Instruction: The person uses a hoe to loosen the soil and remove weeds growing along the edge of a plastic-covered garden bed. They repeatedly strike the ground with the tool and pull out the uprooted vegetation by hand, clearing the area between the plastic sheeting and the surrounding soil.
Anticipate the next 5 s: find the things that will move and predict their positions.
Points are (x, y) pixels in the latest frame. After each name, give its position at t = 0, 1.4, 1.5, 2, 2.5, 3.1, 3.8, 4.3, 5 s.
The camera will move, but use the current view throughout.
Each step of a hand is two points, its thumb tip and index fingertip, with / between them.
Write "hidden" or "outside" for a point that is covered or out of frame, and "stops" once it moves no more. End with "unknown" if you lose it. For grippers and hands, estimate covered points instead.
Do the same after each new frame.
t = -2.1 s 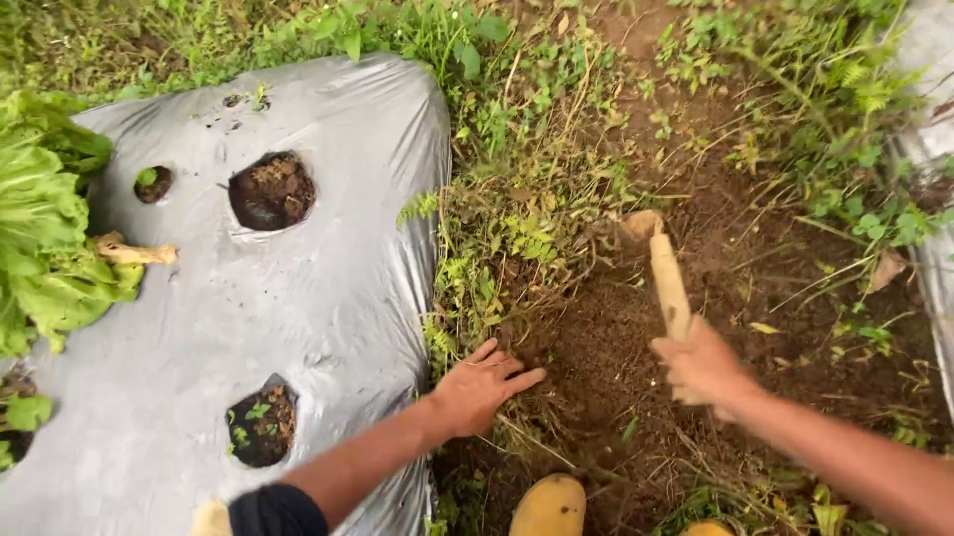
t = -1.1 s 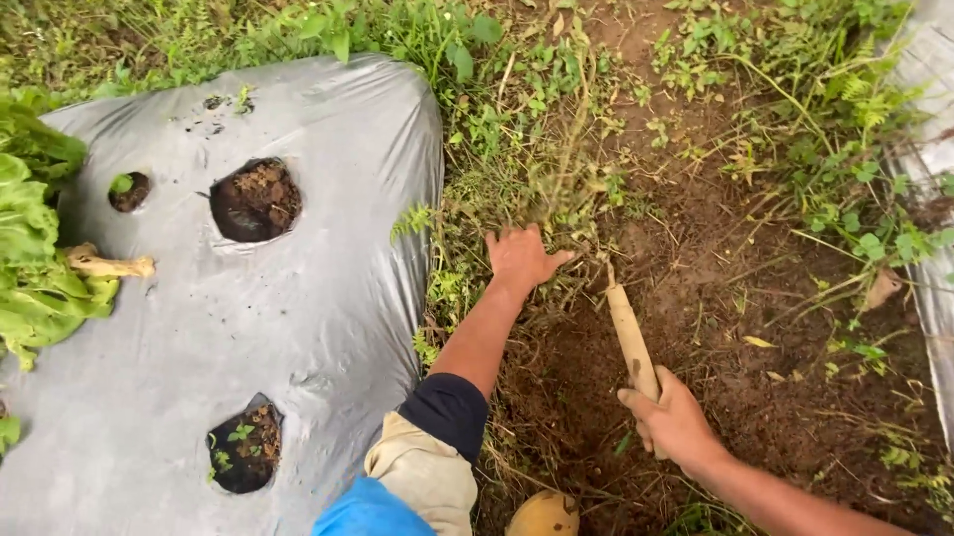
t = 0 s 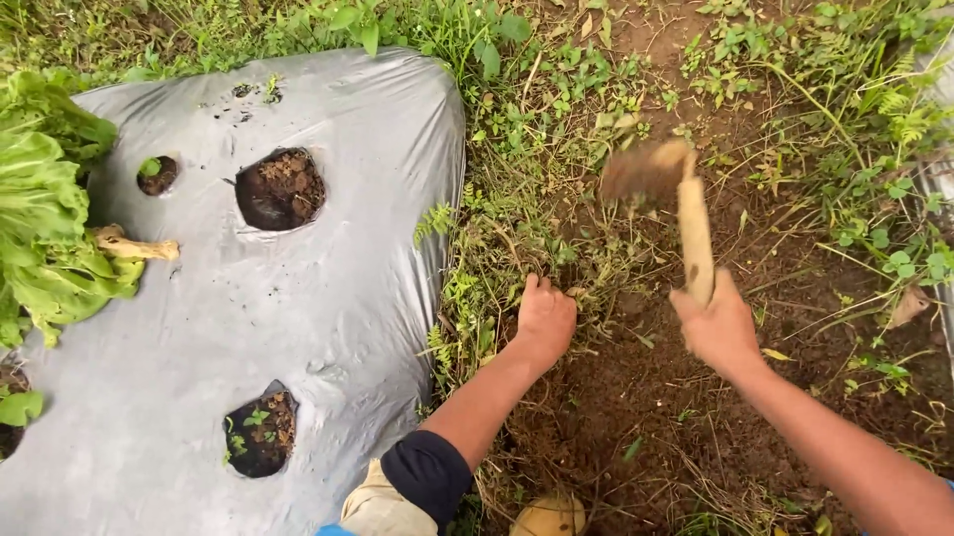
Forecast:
small hoe with wooden handle: (692, 205) (609, 332) (607, 331) (642, 143) (584, 185) (573, 222) (596, 261) (562, 239) (568, 349)
large clump of tangled weeds: (549, 265) (524, 295) (524, 293) (530, 309) (520, 307) (515, 305) (511, 314) (504, 324) (510, 370)
left hand: (561, 320)/(551, 323) (538, 357)/(565, 312) (540, 346)/(580, 297) (555, 353)/(545, 342) (552, 352)/(548, 337) (548, 355)/(547, 334) (536, 372)/(537, 342) (530, 385)/(519, 361) (548, 442)/(550, 372)
right hand: (675, 297)/(685, 293) (627, 417)/(629, 397) (627, 413)/(630, 398) (623, 249)/(636, 242) (579, 260)/(591, 257) (586, 296)/(598, 292) (611, 339)/(622, 333) (582, 320)/(596, 308) (625, 421)/(619, 408)

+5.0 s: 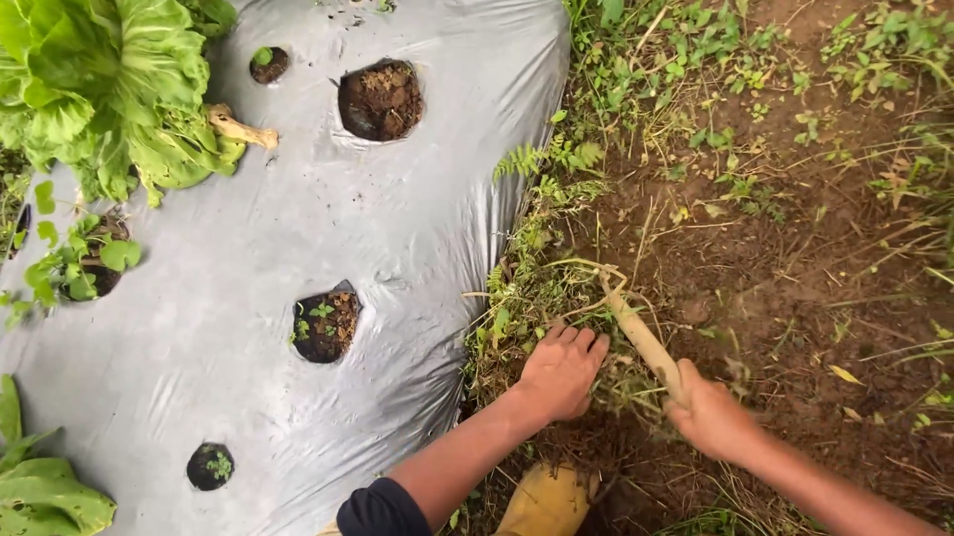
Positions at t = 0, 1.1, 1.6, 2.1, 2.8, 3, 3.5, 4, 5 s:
small hoe with wooden handle: (628, 317) (599, 354) (700, 401) outside outside (910, 444) (799, 369) (736, 279) (680, 246)
large clump of tangled weeds: (571, 320) (549, 362) (633, 387) (916, 467) (859, 449) (863, 461) (851, 400) stops
small handful of leafy weed sprigs: hidden hidden (538, 241) (538, 241) (538, 241) (538, 241) (538, 241) (557, 241) (626, 387)
left hand: (588, 400)/(605, 335) (571, 424)/(479, 390) (639, 410)/(565, 389) outside/(853, 455) (871, 484)/(765, 423) (886, 524)/(789, 473) (668, 384)/(671, 367) (551, 261)/(538, 209) (610, 390)/(585, 406)
right hand: (672, 398)/(668, 385) (623, 434)/(625, 419) (707, 485)/(714, 444) outside outside outside (783, 472)/(817, 477) (704, 376)/(722, 373) (649, 336)/(677, 347)

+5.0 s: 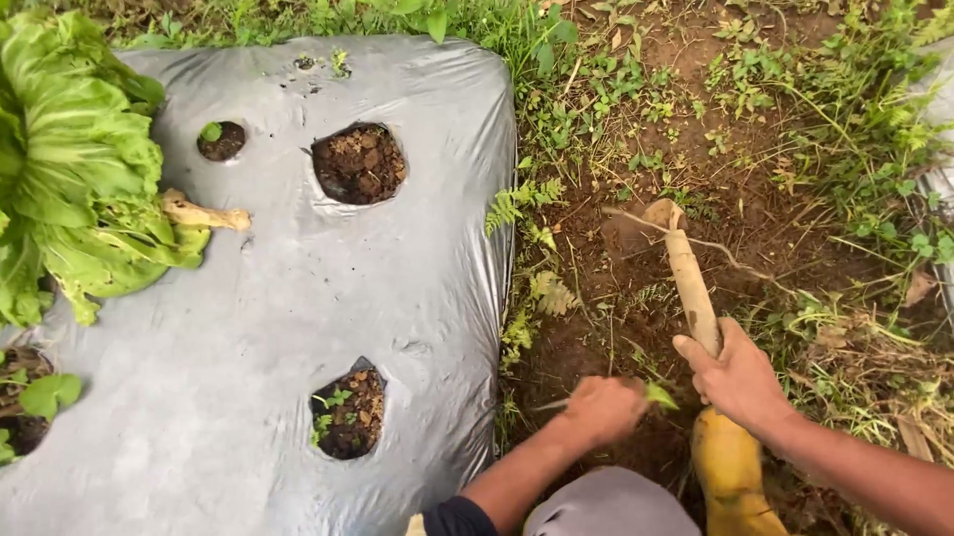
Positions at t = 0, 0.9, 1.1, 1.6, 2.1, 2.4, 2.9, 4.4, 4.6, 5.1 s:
small hoe with wooden handle: (681, 256) (644, 208) (645, 205) (653, 206) (652, 200) (662, 223) (635, 211) (862, 151) (774, 221) (780, 235)
small handful of leafy weed sprigs: (653, 395) (612, 391) (590, 317) (545, 274) (608, 317) (600, 286) (603, 284) (677, 222) (670, 227) (672, 232)
left hand: (645, 401)/(624, 423) (587, 389)/(581, 383) (558, 339)/(567, 314) (540, 302)/(523, 297) (572, 328)/(566, 324) (597, 297)/(565, 291) (598, 303)/(565, 286) (658, 258)/(629, 238) (650, 270)/(623, 248) (649, 277)/(627, 254)
right hand: (680, 342)/(700, 345) (644, 270)/(655, 274) (647, 269)/(661, 277) (659, 267)/(672, 269) (658, 265)/(666, 273) (671, 294)/(682, 298) (654, 271)/(667, 266) (778, 230)/(791, 227) (749, 289)/(754, 290) (753, 309)/(759, 308)

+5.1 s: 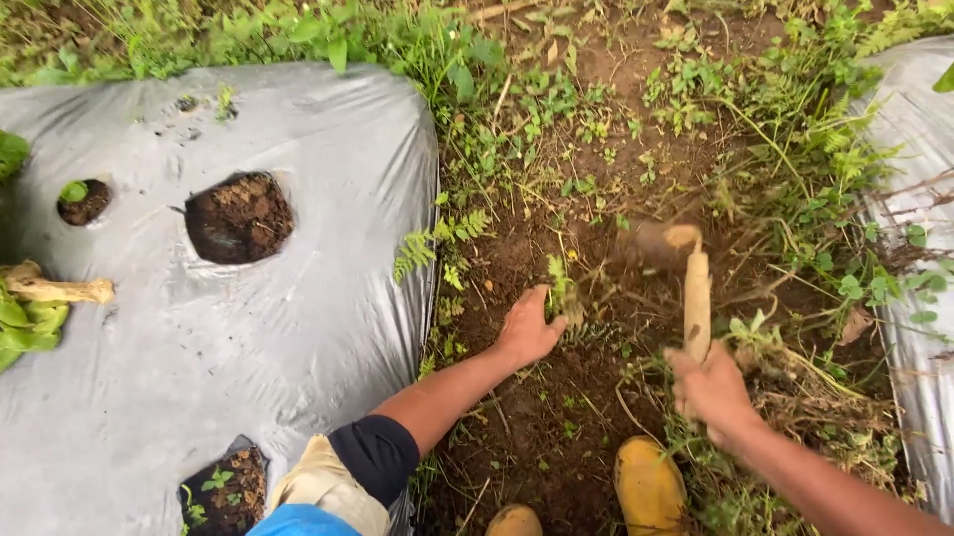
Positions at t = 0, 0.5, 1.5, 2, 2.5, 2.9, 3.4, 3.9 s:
small hoe with wooden handle: (698, 277) (652, 315) (703, 250) (683, 224) (686, 215) (657, 248) (629, 252) (610, 270)
small handful of leafy weed sprigs: (562, 292) (573, 289) (600, 347) stops
left hand: (568, 320)/(550, 291) (590, 322)/(576, 305) (612, 349)/(616, 319) (515, 302)/(505, 264) (542, 319)/(539, 279) (556, 341)/(564, 302) (539, 333)/(535, 322) (536, 311)/(531, 298)
right hand: (669, 358)/(677, 354) (653, 404)/(662, 394) (683, 312)/(692, 323) (648, 291)/(655, 291) (653, 291)/(664, 293) (647, 331)/(651, 326) (627, 325)/(635, 323) (613, 346)/(621, 340)

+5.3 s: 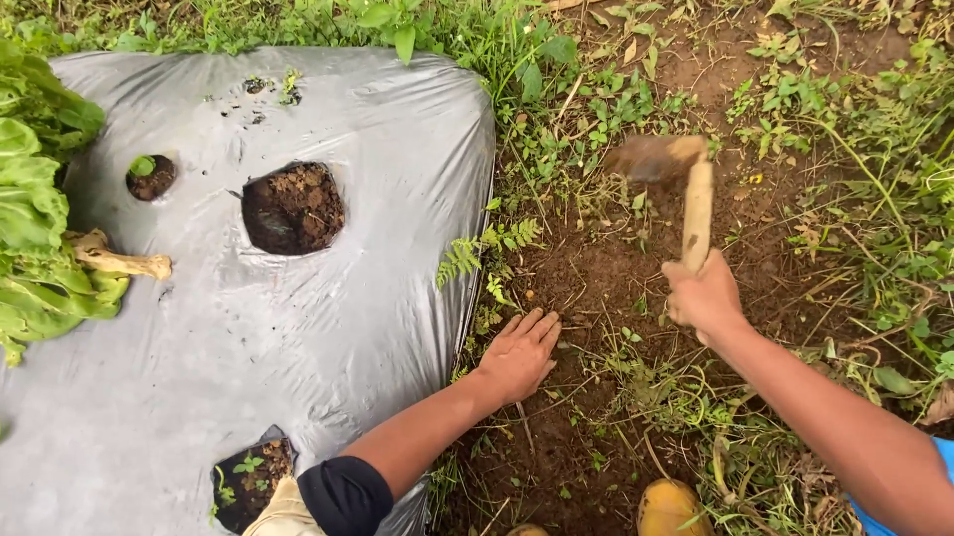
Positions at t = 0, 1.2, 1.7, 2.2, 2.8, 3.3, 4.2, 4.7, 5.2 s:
small hoe with wooden handle: (699, 191) (634, 330) (773, 186) (708, 232) (665, 311) (720, 235) (630, 264) (610, 270) (575, 273)
left hand: (551, 364)/(557, 325) (592, 349)/(600, 305) (580, 357)/(584, 313) (567, 364)/(575, 320) (579, 369)/(596, 322) (584, 382)/(590, 346) (542, 370)/(532, 366) (526, 376)/(516, 371) (519, 388)/(510, 381)
right hand: (669, 266)/(676, 264) (632, 416)/(639, 401) (699, 278)/(714, 275) (674, 308)/(684, 308) (648, 405)/(654, 393) (680, 322)/(687, 318) (621, 350)/(630, 344) (619, 355)/(627, 344) (574, 349)/(580, 340)

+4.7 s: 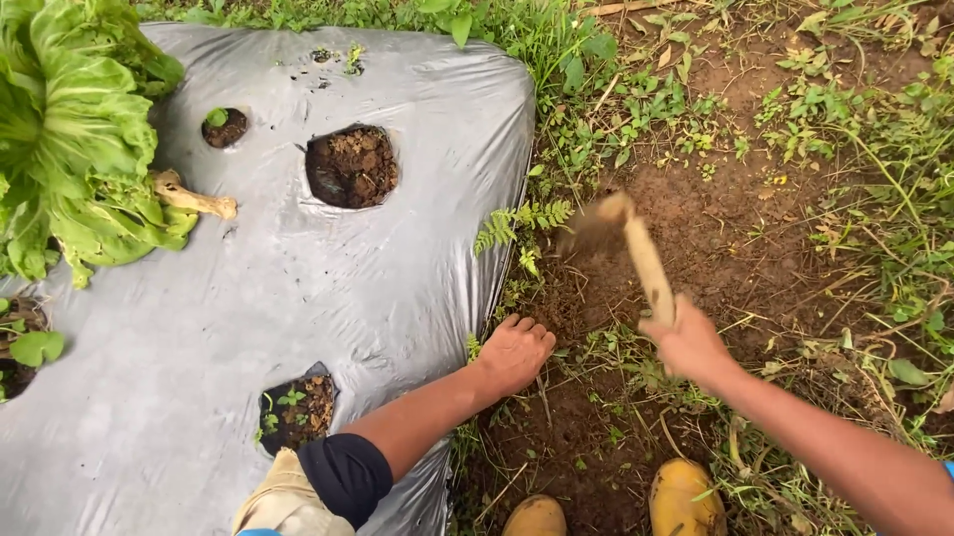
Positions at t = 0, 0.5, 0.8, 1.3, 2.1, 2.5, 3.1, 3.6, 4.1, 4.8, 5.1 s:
small hoe with wooden handle: (641, 244) (605, 249) (694, 168) (676, 177) (585, 259) (586, 267) (608, 257) (608, 247) (613, 236) (637, 251) (641, 258)
green fern plant: (522, 220) (522, 220) (522, 220) (522, 220) (522, 220) (522, 220) (522, 220) (522, 220) (522, 220) (505, 221) (526, 284)
left hand: (548, 353)/(538, 348) (541, 364)/(532, 358) (543, 366)/(533, 361) (535, 367)/(525, 366) (538, 375)/(524, 377) (540, 373)/(523, 375) (538, 372)/(522, 374) (537, 374)/(526, 374) (546, 362)/(531, 360) (528, 246)/(523, 229) (548, 314)/(532, 308)
right hand: (646, 323)/(653, 316) (601, 320)/(605, 314) (623, 246)/(634, 243) (623, 257)/(630, 252) (593, 339)/(599, 335) (591, 340)/(595, 341) (601, 336)/(605, 338) (598, 324)/(600, 329) (589, 308)/(593, 312) (622, 325)/(627, 330) (629, 336)/(635, 342)

